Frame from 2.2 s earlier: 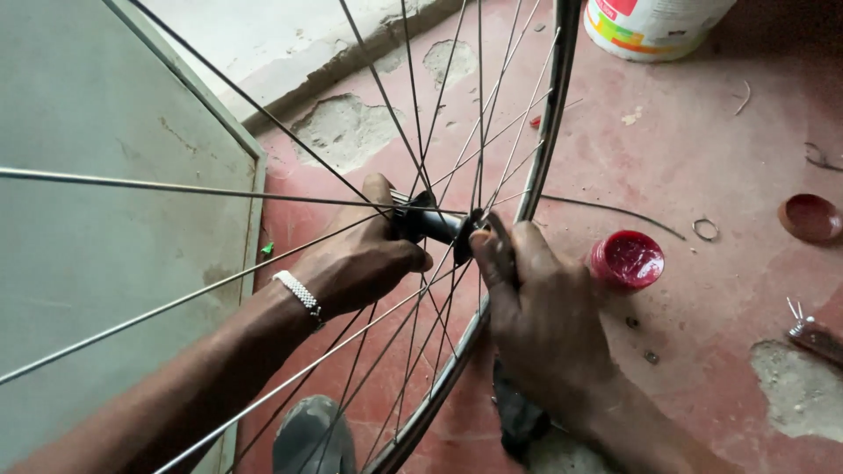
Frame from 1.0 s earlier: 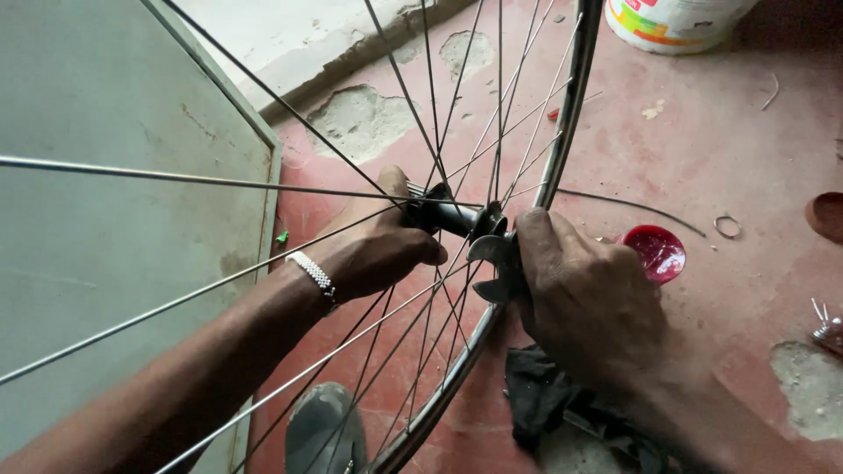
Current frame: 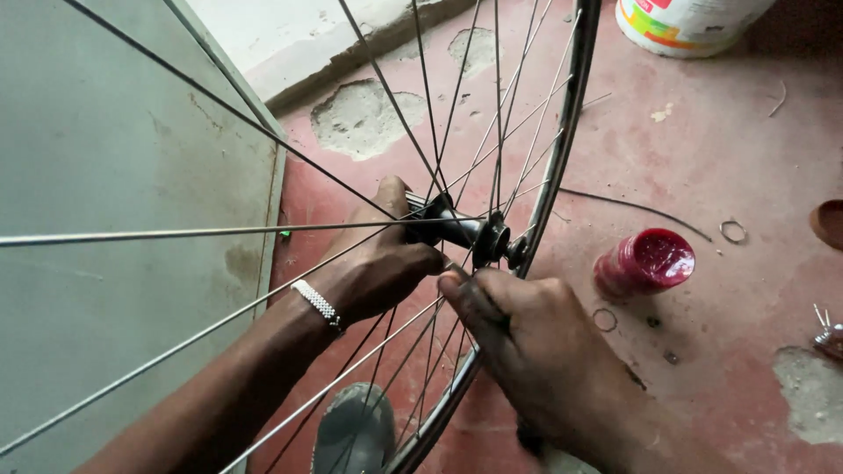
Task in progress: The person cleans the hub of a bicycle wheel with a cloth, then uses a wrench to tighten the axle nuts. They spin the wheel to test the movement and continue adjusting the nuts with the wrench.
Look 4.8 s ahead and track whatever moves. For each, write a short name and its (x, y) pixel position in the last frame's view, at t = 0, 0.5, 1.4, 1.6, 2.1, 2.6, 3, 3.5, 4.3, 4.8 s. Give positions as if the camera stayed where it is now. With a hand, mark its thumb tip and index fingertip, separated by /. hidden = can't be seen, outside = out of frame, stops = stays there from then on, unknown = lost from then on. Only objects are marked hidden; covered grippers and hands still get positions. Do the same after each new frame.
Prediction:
spoked bicycle wheel: (458, 229) (434, 229) (426, 231) (434, 237) (425, 234) (430, 236) (431, 230) (424, 225) (429, 226) (437, 237)
red-handled cone wrench: (520, 323) (582, 278) (555, 317) (529, 303) (529, 287) (502, 295) (555, 290) (548, 246) (529, 328) (519, 306)
steel open-ended spanner: hidden (317, 333) (314, 350) hidden hidden hidden hidden (309, 332) hidden hidden
left hand: (440, 261)/(413, 221) (423, 265)/(390, 236) (420, 263)/(389, 233) (427, 266)/(394, 231) (417, 263)/(385, 235) (424, 268)/(391, 237) (424, 264)/(392, 232) (416, 263)/(384, 233) (423, 260)/(393, 230) (388, 256)/(426, 274)
right hand: (453, 284)/(501, 334) (539, 264)/(517, 259) (453, 293)/(487, 251) (490, 279)/(489, 239) (467, 270)/(500, 261) (470, 255)/(497, 266) (507, 255)/(513, 290) (497, 250)/(475, 257) (494, 284)/(487, 306) (485, 257)/(506, 281)

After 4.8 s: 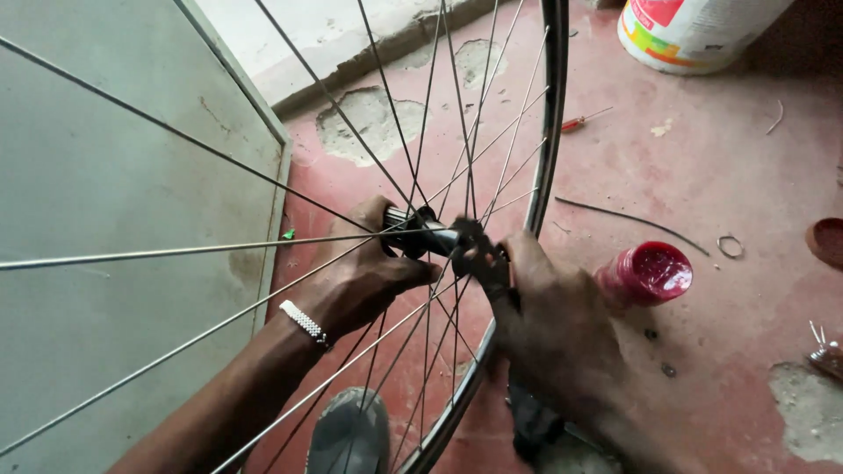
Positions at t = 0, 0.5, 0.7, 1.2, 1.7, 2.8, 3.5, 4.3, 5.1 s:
spoked bicycle wheel: (437, 240) (420, 238) (425, 236) (428, 236) (428, 239) (438, 245) (446, 251) (450, 244) (447, 241)
red-handled cone wrench: (516, 309) (547, 301) (562, 258) (467, 340) (563, 271) (553, 336) (540, 298) (532, 319) (523, 286)
left hand: (388, 257)/(426, 277) (410, 268)/(394, 257) (423, 264)/(389, 247) (423, 256)/(397, 237) (421, 274)/(389, 257) (429, 277)/(390, 261) (438, 286)/(401, 263) stops
right hand: (484, 261)/(505, 285) (504, 283)/(491, 295) (511, 251)/(504, 264) (483, 284)/(450, 336) (508, 254)/(514, 279) (502, 294)/(513, 326) (494, 268)/(512, 288) (501, 232)/(511, 306) (484, 260)/(501, 288)

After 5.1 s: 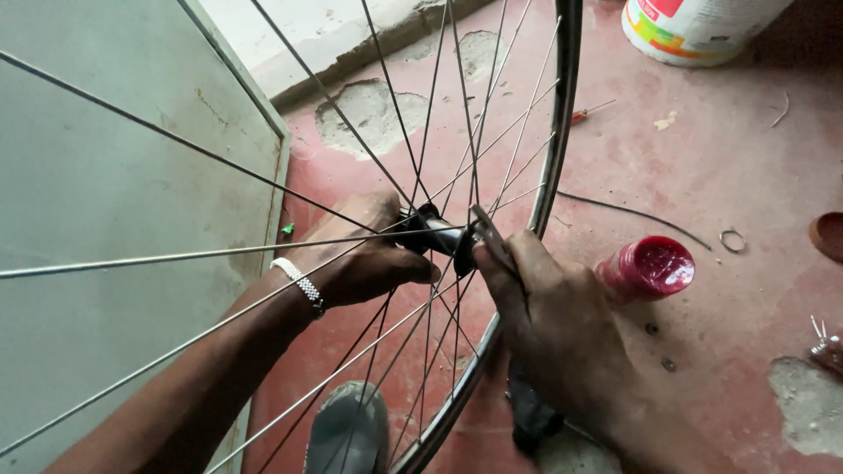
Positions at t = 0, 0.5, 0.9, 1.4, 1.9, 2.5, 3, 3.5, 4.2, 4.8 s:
red-handled cone wrench: (520, 283) (523, 298) (525, 291) (539, 273) (503, 289) (513, 274) (518, 283) (534, 273) (520, 281) (511, 268)
steel open-ended spanner: hidden hidden hidden hidden hidden hidden (311, 291) (292, 303) stops
left hand: (434, 276)/(395, 255) (438, 273)/(399, 250) (436, 272)/(401, 250) (437, 271)/(399, 241) (436, 272)/(394, 242) (436, 261)/(410, 253) (400, 238)/(410, 236) (399, 237)/(405, 245) (433, 229)/(388, 248) (399, 236)/(406, 254)
right hand: (481, 256)/(498, 285) (486, 232)/(499, 306) (488, 223)/(495, 308) (486, 231)/(505, 296) (465, 259)/(493, 254) (463, 253)/(484, 254) (473, 214)/(485, 284) (470, 255)/(496, 246) (480, 248)/(493, 283) (465, 216)/(491, 288)

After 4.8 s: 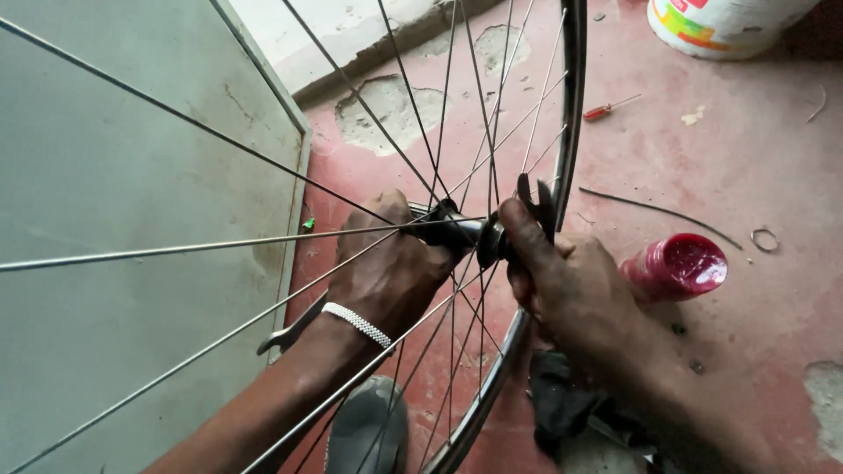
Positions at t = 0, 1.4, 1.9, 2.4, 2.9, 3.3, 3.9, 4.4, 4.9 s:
red-handled cone wrench: (548, 263) (556, 273) (541, 290) (547, 273) (544, 294) (536, 292) (550, 275) (538, 281) (559, 260)
steel open-ended spanner: (323, 303) (323, 318) (324, 319) (314, 316) (317, 319) (318, 314) (321, 319) (321, 309) (328, 316)
left hand: (429, 232)/(436, 249) (448, 238)/(409, 244) (449, 228)/(408, 247) (444, 231)/(405, 251) (444, 230)/(403, 251) (445, 232)/(405, 250) (447, 235)/(409, 247) (453, 222)/(418, 242) (454, 222)/(416, 246)
right hand: (501, 210)/(526, 284) (506, 245)/(519, 298) (489, 264)/(520, 273) (497, 239)/(524, 300) (493, 257)/(517, 261) (489, 254)/(510, 261) (507, 240)/(513, 294) (495, 245)/(515, 279) (512, 224)/(520, 243)

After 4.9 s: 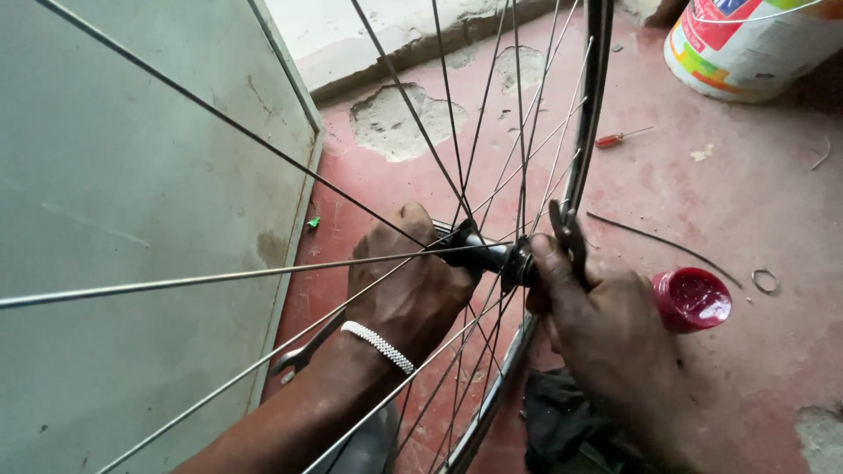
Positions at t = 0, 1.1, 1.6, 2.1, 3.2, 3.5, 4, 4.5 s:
spoked bicycle wheel: (487, 255) (491, 251) (484, 237) (471, 235) (476, 232) (479, 233) (475, 239) (461, 235)
red-handled cone wrench: (580, 283) (581, 288) (583, 303) (570, 267) (560, 269) (575, 267) (539, 320) (493, 366)
steel open-ended spanner: (337, 320) (341, 315) (336, 306) (327, 309) (327, 300) (330, 300) (331, 308) (326, 308)
left hand: (472, 235)/(432, 255) (475, 246)/(436, 263) (455, 238)/(432, 255) (449, 234)/(431, 259) (464, 230)/(430, 248) (468, 233)/(424, 248) (440, 239)/(429, 260) (432, 241)/(426, 261)
right hand: (535, 243)/(539, 262) (537, 250)/(542, 301) (556, 304)/(539, 245) (520, 233)/(518, 273) (513, 234)/(531, 271) (541, 236)/(550, 282) (536, 267)/(520, 298) (533, 276)/(501, 300)

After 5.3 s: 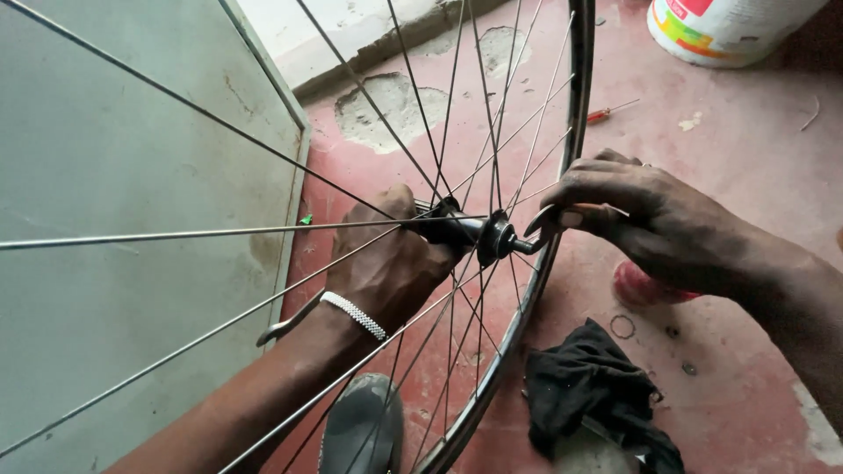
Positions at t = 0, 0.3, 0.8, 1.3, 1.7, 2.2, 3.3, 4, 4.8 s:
spoked bicycle wheel: (465, 232) (472, 227) (460, 232) (467, 228) (468, 227) (472, 235) (468, 233) (453, 220) (333, 150)
red-handled cone wrench: (599, 213) (587, 211) (498, 342) (578, 205) (495, 319) (573, 315) (554, 167) (601, 174) (478, 391)
steel open-ended spanner: (320, 295) (323, 282) (322, 303) (311, 272) (328, 287) (321, 291) (311, 278) (310, 299) (299, 256)
left hand: (448, 221)/(408, 234) (454, 221)/(411, 233) (423, 235)/(409, 239) (448, 232)/(403, 234) (432, 212)/(407, 229) (465, 231)/(416, 233) (443, 234)/(407, 237) (449, 228)/(399, 240) (304, 177)/(318, 155)
right hand: (561, 219)/(536, 221) (540, 216)/(520, 211) (509, 280)/(488, 296) (544, 210)/(516, 212) (507, 259)/(492, 286) (566, 271)/(548, 282) (590, 201)/(514, 226) (566, 199)/(548, 193) (430, 343)/(437, 335)

